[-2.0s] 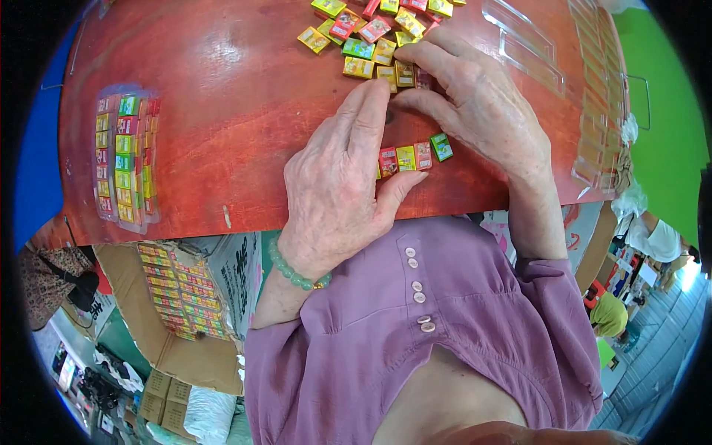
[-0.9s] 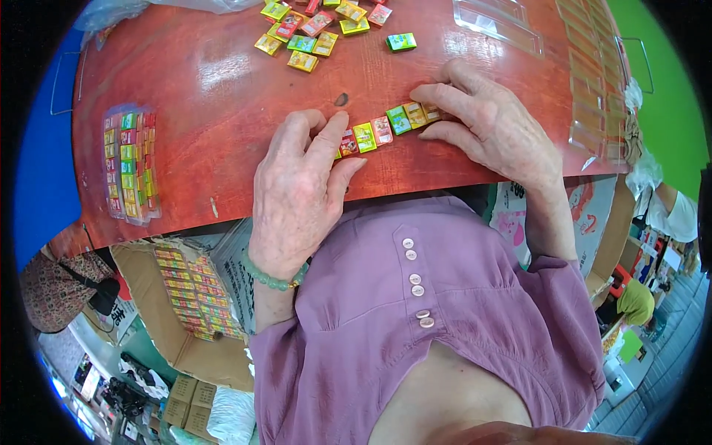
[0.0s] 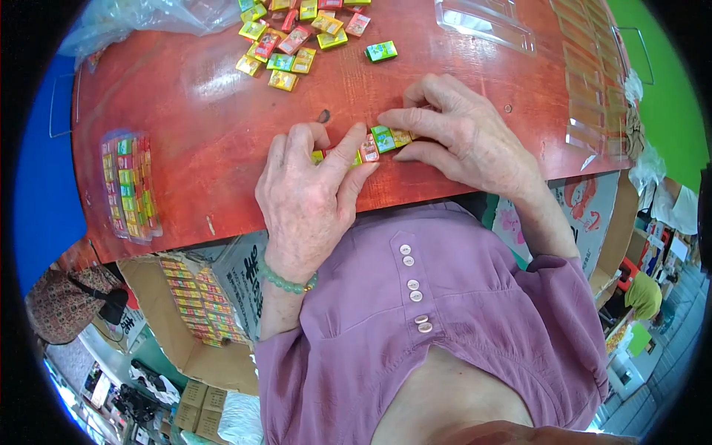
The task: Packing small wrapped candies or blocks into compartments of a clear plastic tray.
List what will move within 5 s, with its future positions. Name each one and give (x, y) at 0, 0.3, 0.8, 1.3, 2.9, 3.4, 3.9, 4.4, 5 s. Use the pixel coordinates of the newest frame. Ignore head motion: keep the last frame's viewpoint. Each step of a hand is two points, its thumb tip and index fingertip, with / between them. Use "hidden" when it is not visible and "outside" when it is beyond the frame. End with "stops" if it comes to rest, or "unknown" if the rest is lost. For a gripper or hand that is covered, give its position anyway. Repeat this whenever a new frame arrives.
row of mixed-color wrapped candies: (369, 146) (372, 157) (483, 31) (479, 28) (482, 25) (491, 99) (394, 135) (305, 128) (296, 149)
clear plastic tray: (485, 24) (485, 24) (485, 24) (485, 24) (483, 26) (492, 102) (395, 142) (308, 131) (298, 152)
left hand: (364, 169)/(358, 132) (366, 170)/(363, 141) (474, 44)/(476, 22) (467, 37)/(468, 14) (479, 76)/(481, 22) (461, 122)/(461, 95) (385, 164)/(373, 128) (311, 158)/(286, 124) (272, 102)/(245, 69)
right hand: (405, 153)/(387, 119) (398, 161)/(393, 133) (500, 49)/(501, 26) (495, 45)/(497, 26) (516, 49)/(509, 34) (515, 117)/(508, 99) (402, 106)/(380, 79) (224, 45)/(209, 39) (343, 4)/outside

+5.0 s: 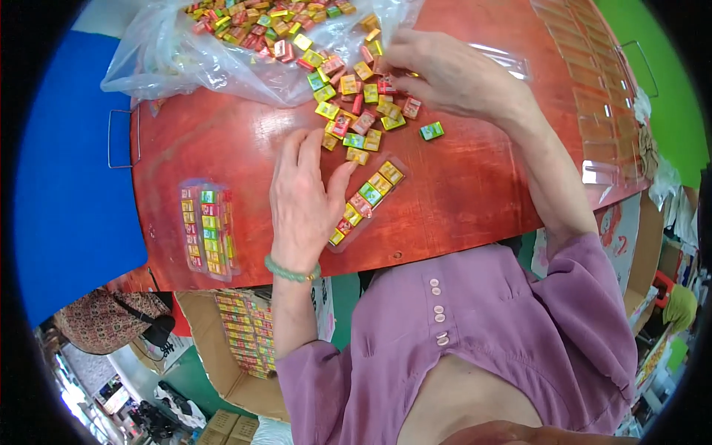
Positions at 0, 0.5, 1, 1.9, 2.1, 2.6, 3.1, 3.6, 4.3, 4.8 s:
row of yellow, green and pink candies: hidden hidden hidden hidden hidden hidden hidden (344, 133) (373, 149) (373, 149)
green wrapped candy: (432, 131) (431, 129) (425, 141) (420, 143) (420, 143) (414, 142) (389, 133) (392, 138) (396, 144) (397, 143)
pair of yellow wrapped candies: (345, 149) (342, 150) (343, 160) (355, 163) (357, 161) (360, 166) (354, 160) (329, 141) (356, 159) (357, 158)
left hand: (345, 165)/(321, 135) (362, 151)/(332, 129) (360, 166)/(335, 139) (346, 170)/(350, 154) (351, 169)/(348, 151) (359, 180)/(361, 152) (355, 172)/(352, 151) (333, 152)/(326, 137) (365, 167)/(361, 145) (368, 166)/(362, 144)
right hand: (399, 81)/(393, 71) (449, 134)/(439, 116) (439, 135)/(420, 124) (424, 148)/(414, 128) (423, 149)/(413, 128) (415, 153)/(410, 129) (379, 145)/(375, 116) (366, 134)/(357, 112) (394, 159)/(384, 134) (397, 159)/(391, 131)

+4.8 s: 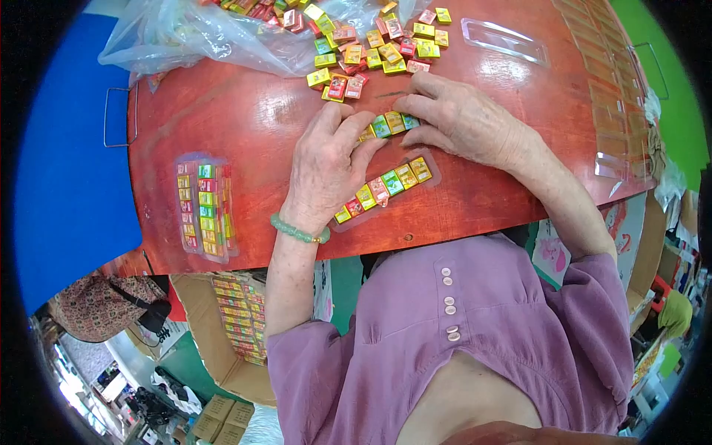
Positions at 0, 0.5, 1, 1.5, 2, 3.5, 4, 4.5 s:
row of yellow, green and pink candies: (383, 126) (379, 124) (387, 124) (395, 121) (394, 125) (521, 38) (516, 34) (504, 32)
green wrapped candy: (409, 120) (410, 118) (411, 117) (411, 117) (402, 123) (511, 45) (512, 42) hidden
left hand: (377, 143)/(372, 119) (372, 138)/(364, 112) (378, 141)/(367, 111) (377, 141)/(369, 110) (376, 145)/(370, 114) (488, 54)/(485, 28) (488, 88)/(474, 25) (486, 66)/(478, 20)
right hand: (408, 137)/(402, 108) (350, 94)/(350, 73) (435, 79)/(430, 76) (439, 125)/(421, 95) (408, 142)/(405, 110) (513, 58)/(518, 35) (504, 91)/(522, 42) (503, 58)/(497, 28)

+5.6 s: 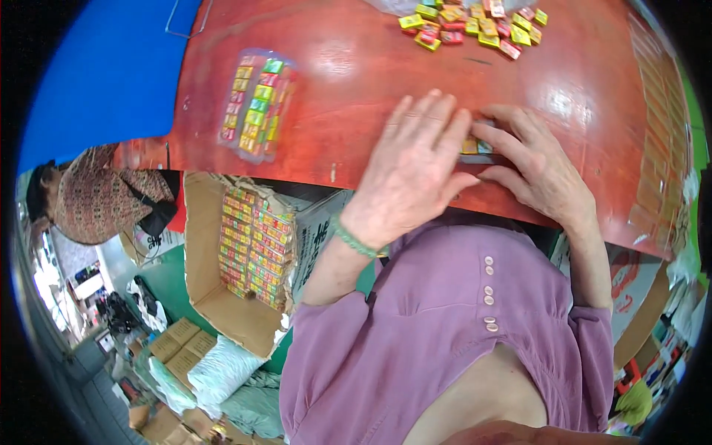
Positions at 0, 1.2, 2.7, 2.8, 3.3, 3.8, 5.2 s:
clear plastic tray: (475, 152) (323, 96) (327, 103) stops
row of yellow, green and pink candies: (475, 146) (324, 93) (325, 103) stops
bunch of clear plastic trays: hidden (655, 210) (655, 210) (650, 203) (636, 150) (638, 130) (623, 142)
left hand: (465, 175)/(460, 109) (320, 123)/(309, 108) (472, 138)/(489, 93) (476, 138)/(493, 91) (489, 137)/(500, 86) (490, 136)/(501, 88) (454, 111)/(445, 71)
right hand: (490, 167)/(476, 127) (468, 62)/(476, 30) (650, 206)/(663, 195) (649, 201)/(663, 190) (599, 131)/(619, 116) (612, 134)/(623, 111) (555, 173)/(564, 147)

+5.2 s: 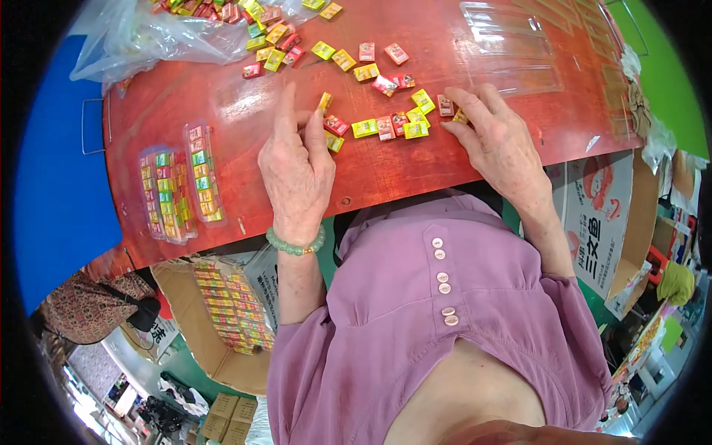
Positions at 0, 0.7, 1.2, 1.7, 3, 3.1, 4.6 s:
row of red and yellow candies: (394, 126) (394, 126) (394, 126) (404, 132) stops
left hand: (318, 120)/(293, 88) (340, 149)/(343, 127) (334, 156)/(336, 128) (358, 149)/(358, 114) (364, 156)/(357, 125) (370, 161)/(362, 127) (357, 176)/(348, 140)
right hand: (453, 125)/(450, 93) (443, 124)/(443, 106) (444, 133)/(435, 105) (435, 143)/(426, 117) (441, 149)/(432, 122) (441, 149)/(432, 122) (412, 153)/(418, 124)

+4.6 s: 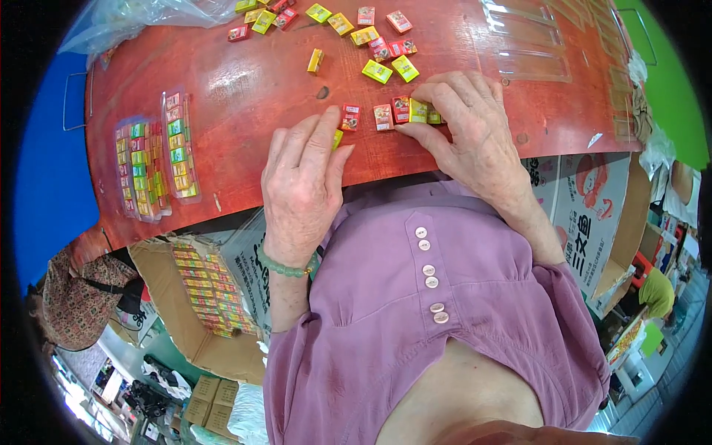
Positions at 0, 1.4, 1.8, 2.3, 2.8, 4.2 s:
row of red and yellow candies: (402, 111) (414, 114) (392, 113) (384, 114) (375, 122) (531, 64)
left hand: (346, 151)/(339, 110) (357, 153)/(348, 116) (360, 154)/(351, 118) (364, 151)/(352, 113) (359, 145)/(355, 119) (517, 87)/(511, 50)
right hand: (408, 129)/(417, 98) (435, 141)/(434, 82) (422, 132)/(413, 92) (415, 128)/(407, 96) (405, 138)/(400, 108) (538, 81)/(542, 43)

